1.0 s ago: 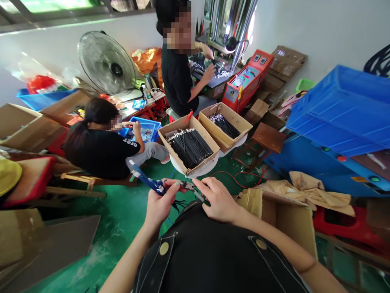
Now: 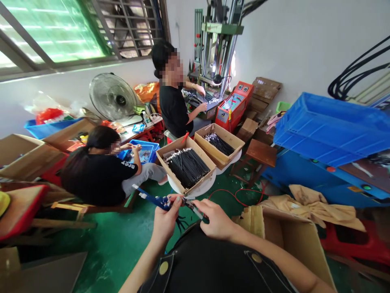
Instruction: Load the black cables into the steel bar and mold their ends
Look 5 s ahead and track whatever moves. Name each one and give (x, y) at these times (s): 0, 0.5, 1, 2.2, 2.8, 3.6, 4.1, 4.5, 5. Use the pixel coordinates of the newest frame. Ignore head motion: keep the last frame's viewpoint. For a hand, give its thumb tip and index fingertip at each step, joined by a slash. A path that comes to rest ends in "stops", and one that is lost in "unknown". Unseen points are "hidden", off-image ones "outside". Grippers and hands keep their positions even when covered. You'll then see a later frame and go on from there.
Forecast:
bunch of blue cables: (162, 203) (166, 199) (174, 201) (165, 193) (167, 194) (169, 195) (168, 194) (176, 200) (179, 203)
small cutting pliers: (196, 211) (195, 209) (198, 214) (196, 203) (196, 203) (192, 204) (218, 197) (206, 192) (196, 209)
left hand: (180, 198)/(182, 197) (181, 193)/(184, 194) (181, 202)/(182, 205) (181, 187)/(181, 197) (182, 188)/(179, 196) (181, 188)/(179, 193) (183, 191)/(181, 189) (190, 207)/(188, 183) (173, 191)/(186, 181)
right hand: (204, 222)/(189, 204) (203, 221)/(189, 204) (205, 225)/(194, 223) (203, 210)/(192, 192) (199, 215)/(192, 211) (199, 215)/(189, 194) (223, 208)/(213, 188) (210, 214)/(196, 195) (200, 230)/(184, 203)

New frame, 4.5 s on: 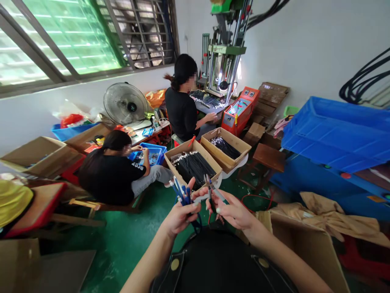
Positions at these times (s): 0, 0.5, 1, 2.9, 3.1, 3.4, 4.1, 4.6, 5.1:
bunch of blue cables: (185, 198) (188, 201) (186, 194) hidden hidden hidden (196, 176) (177, 192) (172, 202)
small cutting pliers: (214, 190) (204, 206) (193, 219) (225, 125) (216, 117) (237, 144) (231, 189) (204, 200) (201, 208)
left hand: (198, 204)/(196, 182) (182, 189)/(194, 180) (179, 186)/(195, 180) unknown
right hand: (217, 211)/(204, 193) (207, 225)/(193, 201) (200, 235)/(185, 206) (224, 118)/(222, 122) (215, 106)/(213, 113) (241, 131)/(236, 136) (234, 201)/(229, 180) (206, 215)/(204, 184) (205, 223)/(199, 195)

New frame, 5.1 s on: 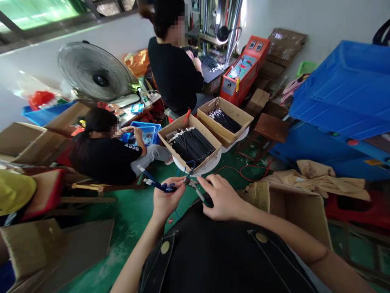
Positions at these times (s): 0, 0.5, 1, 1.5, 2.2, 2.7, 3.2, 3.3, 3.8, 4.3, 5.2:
bunch of blue cables: (166, 188) (164, 188) (164, 187) (163, 186) (167, 185) (168, 185) (172, 188) (172, 187) (176, 183) (179, 183) (179, 177)
small cutting pliers: (199, 191) (202, 191) (205, 193) (201, 191) (200, 190) (200, 191) (198, 190) (198, 190) (205, 190) (208, 193) (206, 187)
left hand: (185, 184)/(183, 188) (186, 188)/(183, 192) (182, 184)/(183, 186) (182, 182)/(183, 186) (184, 180)/(187, 179) (182, 179)/(187, 178) (182, 178)/(183, 180) (183, 177)/(183, 180) (188, 175)/(187, 179) (189, 183)/(190, 185) (192, 172)/(192, 180)
right hand: (205, 206)/(197, 178) (215, 201)/(201, 184) (214, 200)/(201, 178) (210, 199)/(196, 179) (208, 198)/(195, 184) (206, 202)/(198, 202) (206, 201)/(195, 180) (207, 200)/(196, 181) (211, 200)/(198, 188) (215, 206)/(199, 200) (209, 200)/(198, 193)

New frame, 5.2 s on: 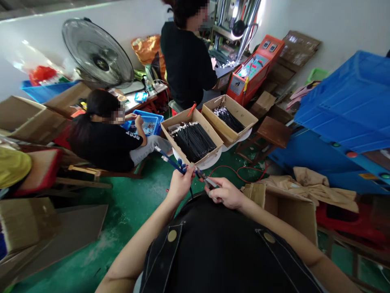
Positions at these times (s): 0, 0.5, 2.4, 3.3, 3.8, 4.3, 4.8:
bunch of blue cables: (181, 168) (184, 170) hidden (209, 148) (223, 171) (234, 194) (240, 201)
small cutting pliers: (207, 181) (207, 182) (237, 136) (203, 177) (219, 221) (263, 260) (253, 246)
right hand: (210, 193)/(199, 186) (211, 189)/(206, 172) (235, 146)/(243, 128) (196, 189)/(201, 164) (209, 236)/(216, 202) (246, 272)/(267, 244) (238, 259)/(274, 244)

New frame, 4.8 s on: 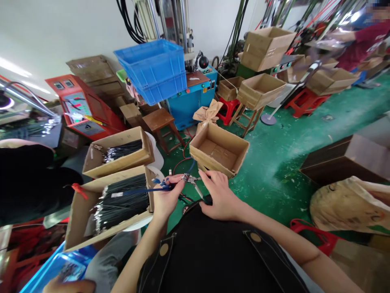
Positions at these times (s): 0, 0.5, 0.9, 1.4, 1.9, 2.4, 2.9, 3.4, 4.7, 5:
bunch of blue cables: (165, 187) (166, 190) (163, 194) (163, 195) (161, 194) (161, 190) (163, 186) (164, 187) (161, 174) (167, 178)
left hand: (184, 179)/(183, 181) (184, 180)/(184, 183) (183, 184)/(180, 188) (182, 187)/(180, 191) (180, 187)/(177, 191) (176, 182)/(177, 181) (179, 178)/(180, 179) (179, 177)/(181, 178) (179, 166)/(183, 171) (179, 168)/(184, 174)
right hand: (203, 202)/(198, 172) (203, 202)/(197, 175) (206, 204)/(197, 182) (207, 203)/(197, 183) (206, 200)/(195, 183) (207, 201)/(195, 183) (206, 196)/(194, 179) (205, 199)/(191, 185) (202, 187)/(194, 173) (198, 196)/(190, 189)

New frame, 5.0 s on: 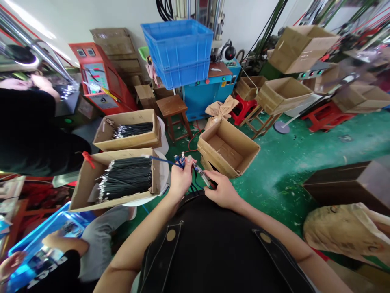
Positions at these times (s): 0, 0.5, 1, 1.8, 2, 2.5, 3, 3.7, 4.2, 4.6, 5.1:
bunch of blue cables: (179, 164) (180, 162) (179, 161) (181, 162) (185, 163) (190, 166) (193, 170) (183, 166) (175, 170) (170, 171) (168, 171)
small cutting pliers: (204, 177) (203, 174) (202, 174) (222, 159) (219, 155) (218, 160) (210, 166) (213, 171) (206, 177) (205, 180) (204, 181)
left hand: (193, 156)/(196, 163) (191, 154)/(195, 161) (189, 153)/(194, 160) (193, 158)/(194, 162) (199, 160)/(200, 161) (201, 166)/(202, 172) (198, 182)/(204, 177) (199, 170)/(196, 161) (193, 169)/(192, 163) (191, 171)/(189, 165) (188, 172)/(187, 166)
right hand: (207, 188)/(199, 179) (206, 186)/(201, 179) (207, 182)/(203, 167) (225, 171)/(218, 152) (219, 170)/(216, 150) (217, 174)/(207, 156) (212, 181)/(198, 164) (215, 188)/(201, 166) (210, 188)/(202, 166) (210, 191)/(199, 168) (209, 193)/(199, 168)

